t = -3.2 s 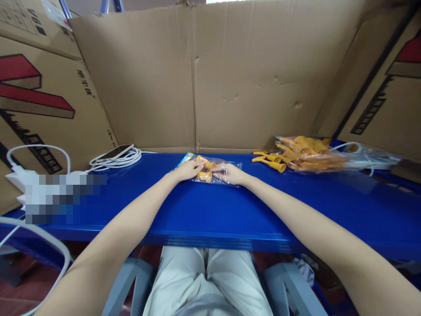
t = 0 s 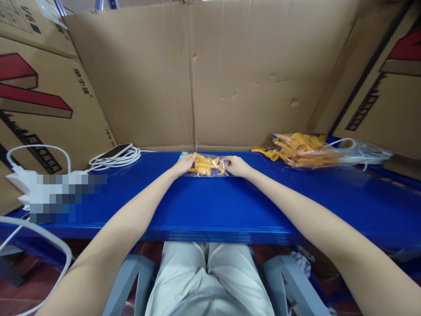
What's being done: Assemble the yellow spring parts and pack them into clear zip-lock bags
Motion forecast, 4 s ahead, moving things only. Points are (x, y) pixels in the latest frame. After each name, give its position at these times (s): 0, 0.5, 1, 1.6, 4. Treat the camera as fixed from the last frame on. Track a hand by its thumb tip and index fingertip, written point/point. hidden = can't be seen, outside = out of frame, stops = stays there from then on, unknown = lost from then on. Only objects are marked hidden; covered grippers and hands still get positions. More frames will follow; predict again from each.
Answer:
yellow plastic spring part: (267, 154) (267, 154) (267, 154) (265, 153) (220, 170)
right hand: (225, 166)/(220, 162) (218, 172)/(215, 169) (219, 169)/(213, 168) (263, 159)/(264, 155) (217, 166)/(216, 165)

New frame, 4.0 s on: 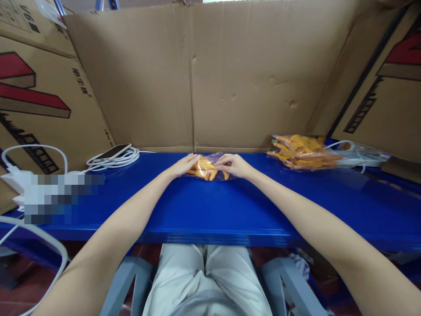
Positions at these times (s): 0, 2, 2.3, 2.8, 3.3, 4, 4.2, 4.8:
clear bag with colorful header: (209, 168) (206, 169) (205, 169) (207, 168) (203, 170) (215, 178) (215, 181) (212, 182)
bunch of yellow spring parts: (207, 169) (204, 169) (202, 169) (203, 168) (203, 169) (215, 178) (214, 181) (212, 182)
left hand: (198, 155)/(202, 156) (201, 153)/(206, 160) (198, 153)/(205, 161) (195, 158)/(197, 159) (195, 163)/(197, 158) (198, 160)/(198, 166) (199, 160)/(196, 166) (198, 162)/(195, 158)
right hand: (216, 167)/(215, 166) (215, 169)/(215, 164) (214, 167)/(212, 164) (218, 160)/(214, 162) (225, 161)/(228, 163) (229, 159)/(230, 158) (227, 162)/(228, 161) (225, 162)/(222, 158)

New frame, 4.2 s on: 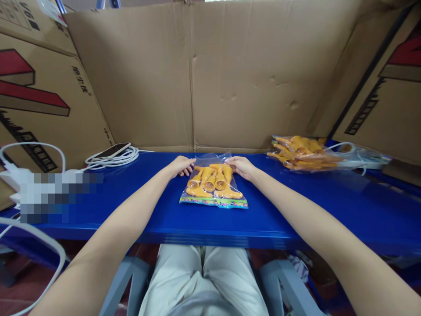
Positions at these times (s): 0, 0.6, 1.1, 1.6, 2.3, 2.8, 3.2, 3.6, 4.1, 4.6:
clear bag with colorful header: (214, 182) (212, 182) (212, 184) (210, 185) (238, 140) (306, 140) (300, 139) stops
bunch of yellow spring parts: (213, 182) (211, 182) (211, 183) (209, 183) (238, 140) (299, 140) stops
left hand: (198, 160)/(195, 166) (197, 162)/(194, 158) (189, 167)/(192, 166) (190, 164)/(192, 168) (185, 154)/(188, 147) (190, 160)/(194, 152) (192, 161)/(196, 153) (193, 164)/(198, 160) (197, 172)/(200, 169) (162, 158)/(156, 150)
right hand: (226, 163)/(227, 161) (225, 162)/(222, 158) (230, 166)/(229, 166) (209, 168)/(215, 163) (248, 131)/(243, 132) (309, 142)/(344, 135) (315, 145)/(321, 134) (311, 141)/(320, 135) (248, 161)/(246, 158) (243, 165)/(241, 163)

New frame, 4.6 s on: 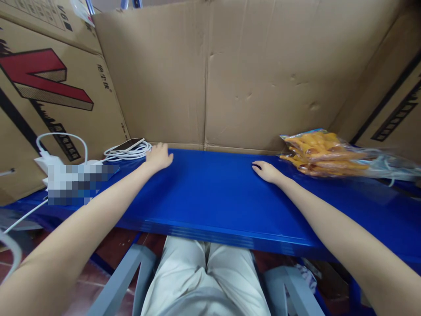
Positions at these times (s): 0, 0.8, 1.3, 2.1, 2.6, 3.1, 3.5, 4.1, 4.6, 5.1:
clear bag with colorful header: (316, 143) (316, 143) (316, 143) (322, 142) (319, 142) (319, 141) (318, 142) (320, 144) (305, 140) (236, 164)
bunch of yellow spring parts: (313, 142) (313, 142) (313, 142) (325, 142) (324, 142) (323, 141) (323, 143) (324, 147) (304, 144) (223, 162)
left hand: (172, 154)/(167, 146) (141, 158)/(129, 151) (163, 156)/(157, 143) (207, 160)/(207, 158) (207, 161)/(207, 158) (207, 162)/(207, 159) (208, 162)/(207, 158) (208, 162)/(207, 159) (208, 162)/(207, 159) (214, 165)/(213, 144)
right hand: (253, 167)/(251, 164) (253, 167)/(250, 164) (253, 166)/(251, 164) (291, 137)/(301, 133) (288, 134)/(296, 134) (293, 140)/(304, 131) (298, 139)/(301, 136) (295, 134)/(294, 135) (295, 135)/(297, 132) (224, 164)/(222, 159)

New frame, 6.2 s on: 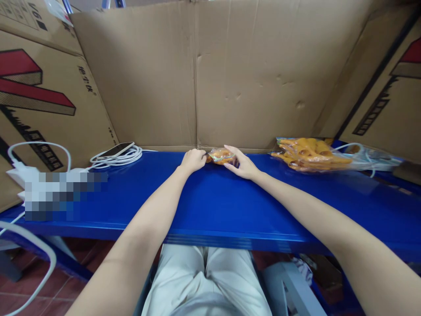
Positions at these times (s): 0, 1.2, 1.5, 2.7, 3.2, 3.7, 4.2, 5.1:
clear bag with colorful header: (219, 156) (236, 132) (235, 126) (205, 143) (220, 133) (219, 143) (219, 140) (217, 148)
bunch of yellow spring parts: (220, 157) (231, 142) (231, 150) (225, 157) stops
left hand: (204, 156)/(204, 159) (222, 118)/(223, 121) (217, 112)/(220, 114) (194, 133)/(194, 126) (198, 139)/(191, 122) (202, 142)/(202, 148) (200, 137)/(201, 147) (194, 139)/(193, 141)

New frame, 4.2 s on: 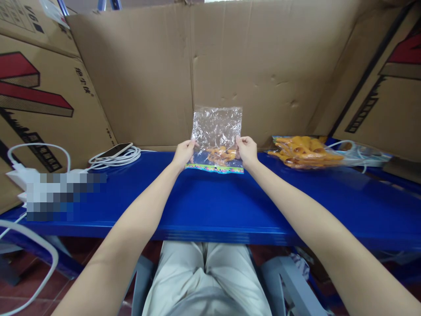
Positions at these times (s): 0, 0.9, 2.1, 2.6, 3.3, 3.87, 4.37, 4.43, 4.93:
clear bag with colorful header: (216, 140) (214, 147) (231, 138) (200, 118) (121, 149) (119, 145) (118, 147) stops
left hand: (197, 137)/(199, 146) (192, 139)/(191, 141) (220, 165)/(234, 151) (189, 142)/(205, 133) (135, 163)/(133, 162) (138, 161)/(142, 160) (138, 161)/(142, 161) (138, 161)/(142, 161) (141, 162)/(145, 162)
right hand: (235, 132)/(239, 142) (235, 138)/(237, 142) (250, 137)/(248, 137) (243, 137)/(242, 136) (222, 161)/(222, 163) (219, 164)/(222, 163) (225, 161)/(227, 160) (228, 155)/(230, 156) (294, 148)/(279, 145)

